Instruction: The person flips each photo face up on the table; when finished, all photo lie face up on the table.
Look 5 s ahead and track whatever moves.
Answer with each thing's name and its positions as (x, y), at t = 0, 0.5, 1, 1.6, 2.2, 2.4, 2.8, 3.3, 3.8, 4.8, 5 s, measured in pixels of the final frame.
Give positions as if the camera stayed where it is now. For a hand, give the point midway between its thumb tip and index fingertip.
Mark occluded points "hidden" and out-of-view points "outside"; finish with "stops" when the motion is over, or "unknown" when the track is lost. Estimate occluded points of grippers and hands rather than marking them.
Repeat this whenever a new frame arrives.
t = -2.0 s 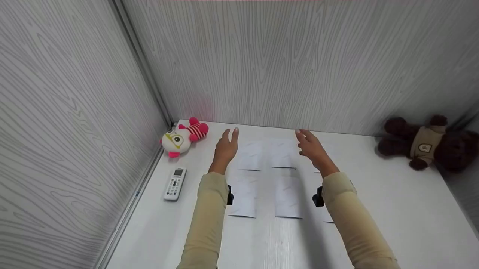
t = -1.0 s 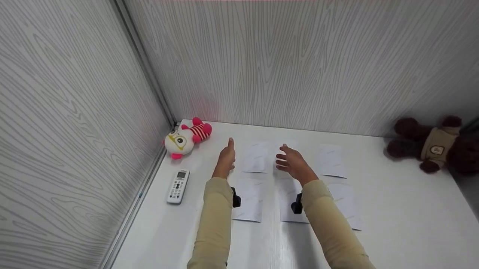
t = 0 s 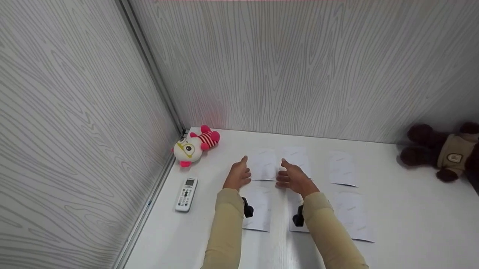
family photo print: (263, 164) (263, 164) (265, 166) (268, 164) (271, 159) (271, 158) (271, 157) (266, 156) (268, 160) (276, 165) (279, 161)
left hand: (241, 158) (241, 157) (246, 161) (251, 164) (252, 156) (254, 156) (255, 154) (254, 152) (254, 152) (260, 160) (261, 159)
right hand: (279, 159) (278, 158) (277, 161) (278, 162) (281, 155) (281, 154) (283, 153) (287, 148) (283, 151) (285, 154) (288, 152)

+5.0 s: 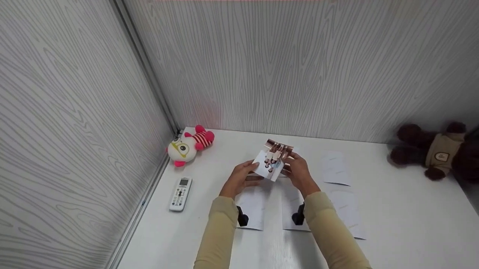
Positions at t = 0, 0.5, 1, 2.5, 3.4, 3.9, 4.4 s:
family photo print: (272, 160) (271, 158) (271, 165) (269, 155) (260, 162) (262, 160) (256, 160)
left hand: (255, 158) (254, 157) (254, 156) (253, 150) (247, 152) (246, 158) (242, 160)
right hand: (281, 151) (283, 149) (284, 152) (281, 153) (270, 162) (271, 160) (267, 162)

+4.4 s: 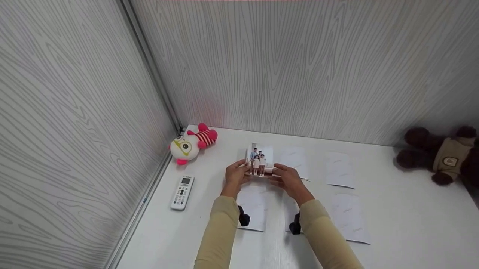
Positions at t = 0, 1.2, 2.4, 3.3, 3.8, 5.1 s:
left hand: (245, 160) (238, 157) (274, 157) (278, 161) (280, 163) (282, 158)
right hand: (271, 163) (279, 158) (312, 158) (311, 164) (309, 166) (313, 161)

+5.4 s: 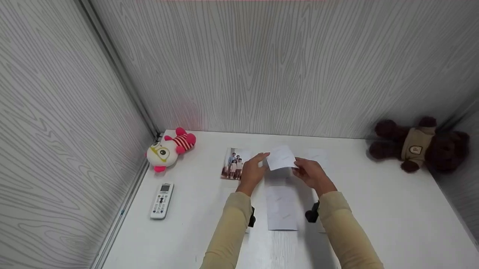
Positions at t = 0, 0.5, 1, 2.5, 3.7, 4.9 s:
right hand: (291, 157) (294, 154) (298, 149) (288, 154) (291, 151) (294, 154)

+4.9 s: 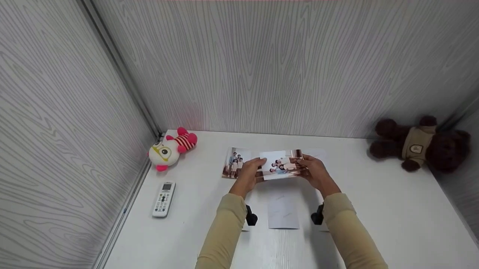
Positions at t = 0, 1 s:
family photo print: (281, 164) (278, 153)

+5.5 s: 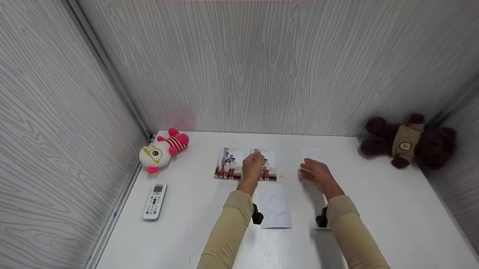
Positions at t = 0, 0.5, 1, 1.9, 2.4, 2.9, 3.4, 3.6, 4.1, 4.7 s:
white-backed photo print: (311, 158) (311, 158) (311, 158) (311, 162) (314, 165) (311, 163) (300, 164) stops
left hand: (257, 149) (278, 151) (289, 159) (293, 160) (296, 165) (294, 163) (286, 156) (284, 157) (278, 156) (286, 159)
right hand: (302, 158) (328, 156) (330, 160) (326, 161) (322, 164) (320, 163) (308, 163) (306, 161) (307, 157) (307, 157)

